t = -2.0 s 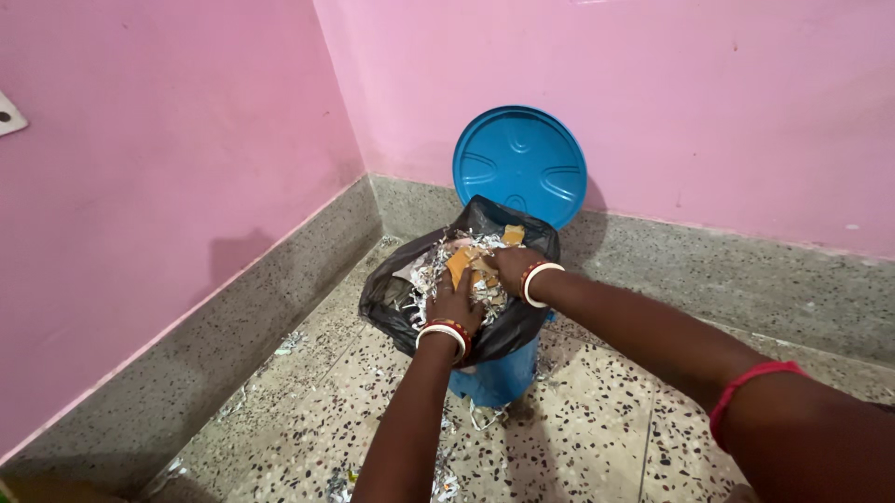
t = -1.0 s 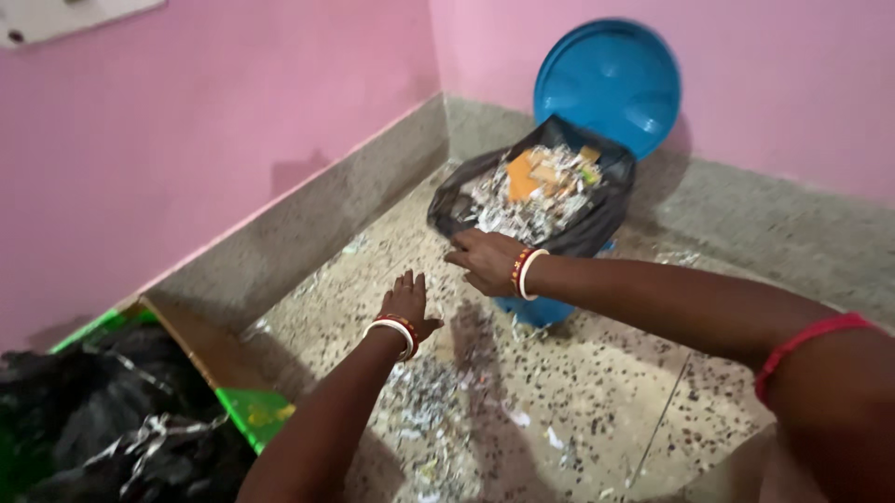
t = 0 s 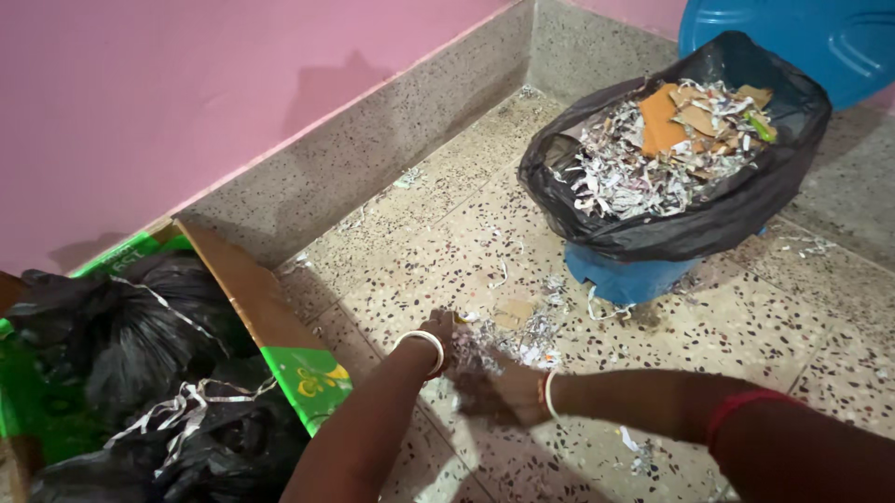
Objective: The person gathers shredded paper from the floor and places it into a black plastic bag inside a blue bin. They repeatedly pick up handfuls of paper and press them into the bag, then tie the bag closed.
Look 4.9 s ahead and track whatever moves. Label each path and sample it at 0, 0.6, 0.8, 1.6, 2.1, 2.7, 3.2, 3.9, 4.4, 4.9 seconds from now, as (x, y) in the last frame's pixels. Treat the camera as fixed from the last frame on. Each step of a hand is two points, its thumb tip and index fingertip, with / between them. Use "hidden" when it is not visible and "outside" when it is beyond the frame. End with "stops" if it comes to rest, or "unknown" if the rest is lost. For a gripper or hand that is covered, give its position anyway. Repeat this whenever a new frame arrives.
handful of shredded paper: (475, 349) (489, 336) (483, 345) (476, 268) (572, 116) (754, 94) (711, 153) hidden hidden hidden
handful of shredded paper: hidden hidden hidden (521, 353) (521, 353) (521, 353) (521, 353) (521, 353) (521, 353) (502, 350)
left hand: (442, 368)/(449, 315) (465, 369)/(460, 293) (477, 357)/(467, 304) (466, 268)/(465, 257) (551, 112)/(552, 93) (722, 96)/(709, 66) (671, 182)/(672, 134) (592, 201)/(588, 148) (481, 356)/(459, 321) (504, 383)/(478, 323)
right hand: (490, 422)/(457, 410) (502, 370)/(501, 289) (492, 367)/(477, 310) (487, 272)/(474, 257) (566, 137)/(561, 89) (734, 118)/(734, 69) (682, 190)/(687, 131) (620, 231)/(604, 164) (542, 361)/(548, 316) (527, 376)/(513, 320)

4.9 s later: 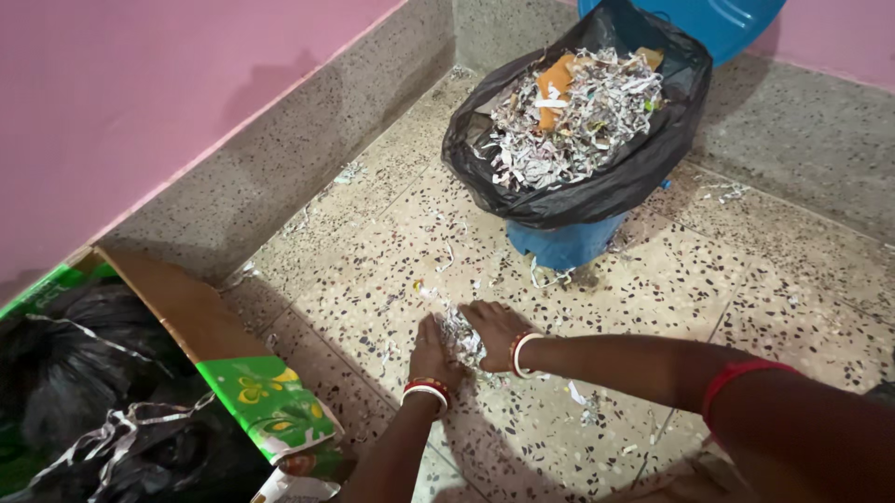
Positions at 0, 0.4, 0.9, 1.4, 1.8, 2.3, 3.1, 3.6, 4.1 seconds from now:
filled black plastic bag: (576, 123) (576, 123) (576, 123) (576, 123) (576, 123) (576, 123) (608, 94) (647, 97) (642, 121)
handful of shredded paper: (461, 338) (459, 338) (436, 221) (552, 51) (587, 108) (594, 84) hidden hidden hidden
left hand: (465, 370)/(432, 315) (464, 358)/(449, 335) (440, 231)/(426, 214) (551, 66)/(546, 48) (588, 142)/(577, 112) (598, 111)/(584, 64) (512, 76)/(519, 62) (642, 62)/(601, 13) (607, 52)/(606, 50)
right hand: (486, 360)/(466, 307) (467, 361)/(458, 328) (453, 253)/(453, 219) (573, 61)/(574, 37) (599, 135)/(603, 107) (608, 106)/(609, 48) outside outside/(698, 1) (686, 77)/(674, 25)

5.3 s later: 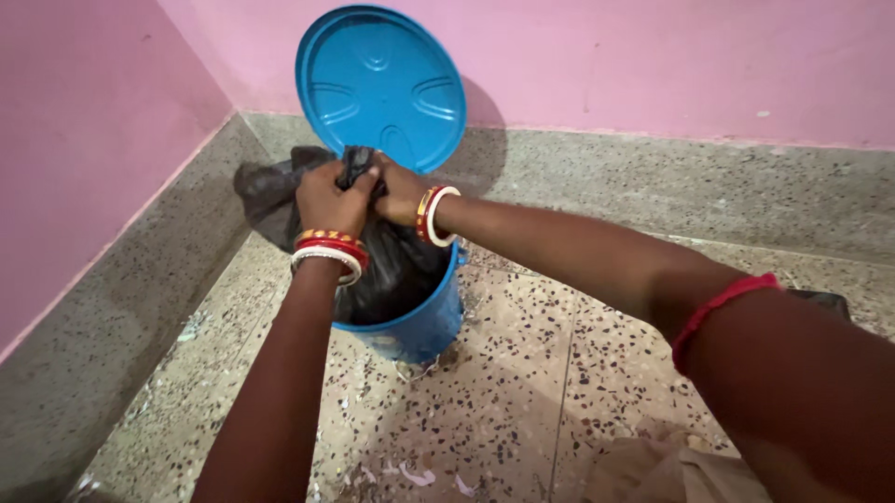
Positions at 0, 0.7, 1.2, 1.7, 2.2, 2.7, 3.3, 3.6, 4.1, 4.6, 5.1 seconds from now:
left hand: (370, 174)/(356, 177) (319, 175)/(311, 172) (310, 177)/(287, 137) (324, 164)/(335, 171) (366, 213)/(334, 170) (354, 207)/(347, 194) (335, 176)/(328, 166) (328, 157)/(311, 153) (333, 178)/(317, 159) (315, 205)/(308, 197) (385, 211)/(347, 191)
right hand: (358, 211)/(351, 168) (365, 198)/(355, 136) (353, 187)/(346, 181) (333, 177)/(336, 134) (315, 182)/(330, 170) (337, 162)/(328, 150) (344, 186)/(327, 128) (349, 227)/(342, 175) (345, 201)/(336, 195) (342, 194)/(339, 197) (326, 187)/(331, 188)

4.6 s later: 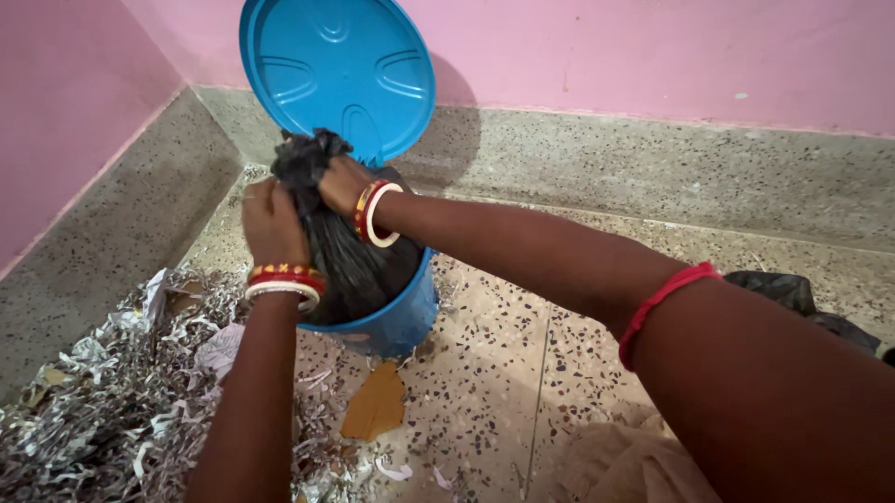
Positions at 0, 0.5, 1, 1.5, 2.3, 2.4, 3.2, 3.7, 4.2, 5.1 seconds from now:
left hand: (287, 191)/(279, 182) (364, 196)/(323, 175) (347, 197)/(328, 192) (341, 188)/(322, 188) (339, 203)/(322, 185) (327, 201)/(315, 185) (339, 202)/(316, 187) (333, 201)/(327, 186) (344, 199)/(322, 193) (296, 228)/(242, 235)
right hand: (318, 178)/(315, 181) (300, 171)/(305, 172) (338, 198)/(284, 178) (312, 160)/(305, 134) (311, 160)/(313, 162) (302, 170)/(308, 167) (312, 183)/(337, 172) (327, 191)/(292, 183) (324, 165)/(330, 169) (320, 187)/(339, 178)

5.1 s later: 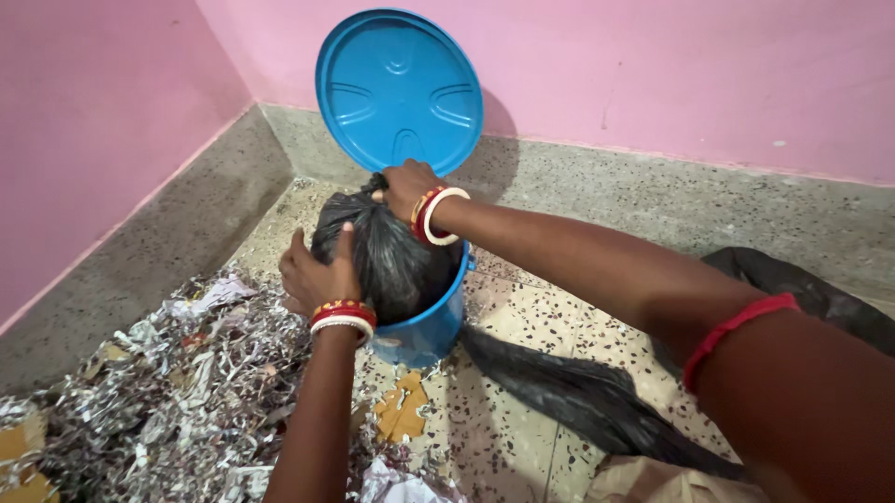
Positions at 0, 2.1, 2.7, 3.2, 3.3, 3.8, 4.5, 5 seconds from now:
filled black plastic bag: (385, 251) outside outside outside outside outside stops
right hand: (374, 197)/(391, 191) outside outside outside outside (336, 375)/(312, 357) (404, 297)/(369, 276) (517, 408)/(516, 397)

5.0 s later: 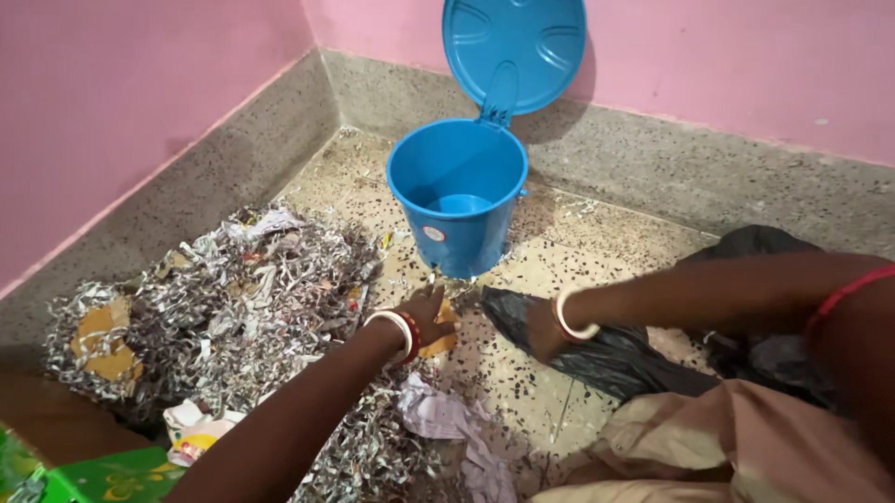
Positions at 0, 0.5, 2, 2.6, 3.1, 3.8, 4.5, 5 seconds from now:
empty black plastic bag: (594, 349) (563, 333) (331, 230) (322, 291) (343, 266) (330, 252) (343, 283) (309, 311)
left hand: (457, 327)/(440, 282) (475, 319)/(454, 278) (306, 194)/(290, 167) (231, 141)/(260, 192) (265, 184)/(260, 198) (236, 159)/(245, 165) (237, 233)/(232, 222) (195, 177)/(199, 140)
right hand: (544, 352)/(542, 344) (482, 270)/(477, 276) (311, 96)/(316, 101) (274, 191)/(278, 170) (313, 102)/(322, 108) (363, 198)/(338, 131) (351, 180)/(345, 150) (341, 206)/(301, 112)

